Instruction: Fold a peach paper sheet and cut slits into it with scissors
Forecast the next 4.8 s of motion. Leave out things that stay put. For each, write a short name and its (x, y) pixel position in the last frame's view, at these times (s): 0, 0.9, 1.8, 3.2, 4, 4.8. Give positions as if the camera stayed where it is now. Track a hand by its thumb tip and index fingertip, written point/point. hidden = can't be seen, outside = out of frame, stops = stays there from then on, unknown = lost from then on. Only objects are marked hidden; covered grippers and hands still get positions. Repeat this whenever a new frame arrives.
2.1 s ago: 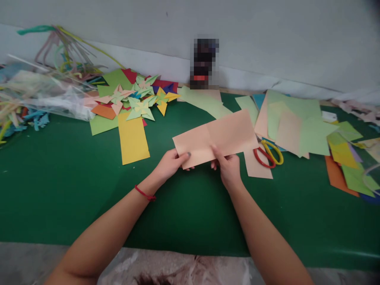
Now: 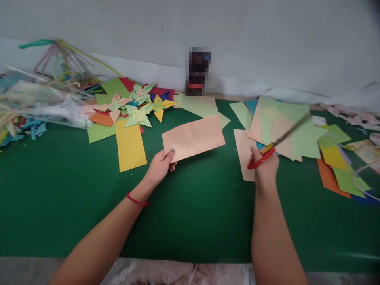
peach paper sheet: (194, 139) (208, 155) (192, 94) (213, 113) stops
scissors with red and yellow handles: hidden (255, 140) (221, 147) stops
left hand: (177, 150)/(176, 161) (186, 159)/(183, 168) (171, 112)/(170, 122) (187, 126)/(183, 138) stops

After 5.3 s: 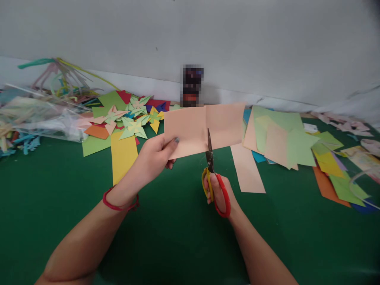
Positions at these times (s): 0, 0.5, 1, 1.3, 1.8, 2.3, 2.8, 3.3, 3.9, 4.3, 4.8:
peach paper sheet: (204, 131) (203, 131) (202, 130) (201, 129) (208, 131) (210, 137) (208, 138) (209, 141) stops
left hand: (180, 142)/(173, 153) (178, 142)/(173, 153) (179, 141)/(172, 152) (178, 141)/(172, 153) (181, 143)/(174, 154) (185, 149)/(177, 160) (183, 148)/(179, 159) (187, 151)/(183, 161) (187, 153)/(177, 165) stops

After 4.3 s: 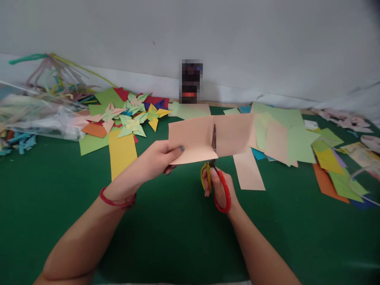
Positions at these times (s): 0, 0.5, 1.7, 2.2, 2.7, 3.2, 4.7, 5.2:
peach paper sheet: (208, 139) (207, 139) (193, 142) (196, 150) stops
scissors with red and yellow handles: (213, 165) (213, 166) (208, 168) (210, 174) (213, 171) (214, 177) (215, 177) (213, 173)
left hand: (186, 151)/(176, 162) (186, 151)/(175, 162) (179, 144)/(180, 148) (183, 150)/(183, 155) (182, 152)/(182, 161) (185, 153)/(185, 162) stops
right hand: (210, 168)/(204, 178) (209, 169)/(206, 181) (203, 171)/(201, 178) (207, 176)/(197, 177) (202, 174)/(197, 175) (202, 172)/(200, 178) (209, 169)/(203, 181) (209, 170)/(202, 180)

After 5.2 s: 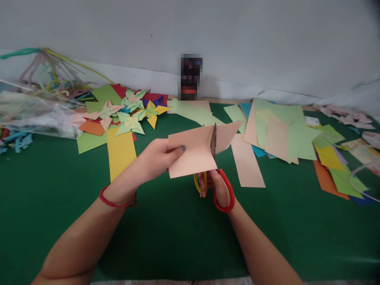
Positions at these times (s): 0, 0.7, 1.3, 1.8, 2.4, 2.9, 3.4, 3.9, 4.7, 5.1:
peach paper sheet: (196, 150) (197, 152) (196, 152) (194, 153) (194, 153) (193, 152) (191, 153) (190, 152) (191, 155) (194, 160)
scissors with red and yellow handles: (213, 171) (215, 176) (214, 176) (214, 175) (214, 175) (215, 175) (215, 174) (215, 174) (214, 163) (217, 163)
left hand: (185, 150)/(185, 158) (186, 154)/(185, 165) (186, 154)/(183, 164) (185, 154)/(184, 165) (186, 155)/(182, 165) (185, 154)/(183, 164) (185, 154)/(184, 164) (185, 153)/(181, 163) (184, 156)/(177, 166) (187, 162)/(176, 171)
right hand: (209, 168)/(201, 178) (207, 168)/(204, 181) (206, 168)/(203, 180) (206, 169)/(203, 181) (207, 169)/(205, 183) (206, 169)/(207, 183) (207, 169)/(208, 184) (206, 168)/(207, 182) (206, 169)/(201, 176) (208, 167)/(198, 178)

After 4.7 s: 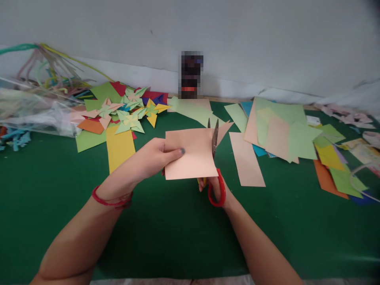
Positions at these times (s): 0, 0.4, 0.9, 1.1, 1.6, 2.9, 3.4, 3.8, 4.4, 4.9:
peach paper sheet: (191, 154) (194, 159) (196, 160) (198, 160) (198, 160) (194, 159) (192, 158) (193, 156) (194, 148) (199, 166)
scissors with red and yellow handles: (215, 162) (217, 162) (218, 162) (219, 160) (219, 160) (217, 163) (221, 158) (224, 152) (231, 151) (229, 152)
left hand: (184, 155)/(177, 165) (188, 161)/(176, 170) (189, 161)/(179, 172) (191, 161)/(180, 172) (191, 161)/(180, 172) (189, 160)/(177, 169) (188, 158)/(178, 168) (189, 155)/(187, 161) (192, 150)/(190, 147) (196, 165)/(195, 164)
right hand: (206, 168)/(201, 175) (209, 166)/(199, 177) (207, 167)/(198, 165) (207, 168)/(198, 169) (207, 168)/(201, 177) (207, 167)/(205, 177) (214, 157)/(215, 170) (220, 158)/(222, 160) (229, 155)/(234, 150) (224, 157)/(218, 162)

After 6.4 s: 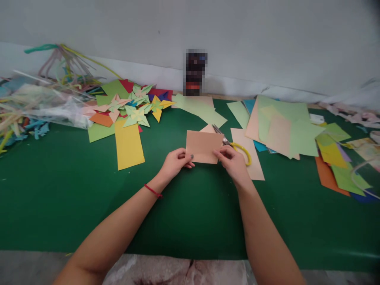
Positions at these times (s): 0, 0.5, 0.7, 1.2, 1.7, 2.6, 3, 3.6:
peach paper sheet: (204, 147) (206, 144) (200, 146) (198, 149) (194, 152) (210, 140) (208, 140) (206, 143)
left hand: (195, 156)/(193, 156) (182, 142)/(183, 145) (177, 140)/(191, 145) (180, 144)/(195, 145) (188, 152)/(186, 140) (186, 148)/(187, 146) (189, 150)/(189, 149) (189, 149)/(191, 163)
right hand: (215, 152)/(217, 155) (213, 151)/(219, 159) (213, 152)/(217, 159) (214, 154)/(212, 158) (212, 156)/(206, 157) (223, 146)/(222, 150) (221, 147)/(222, 149) (235, 145)/(227, 150)

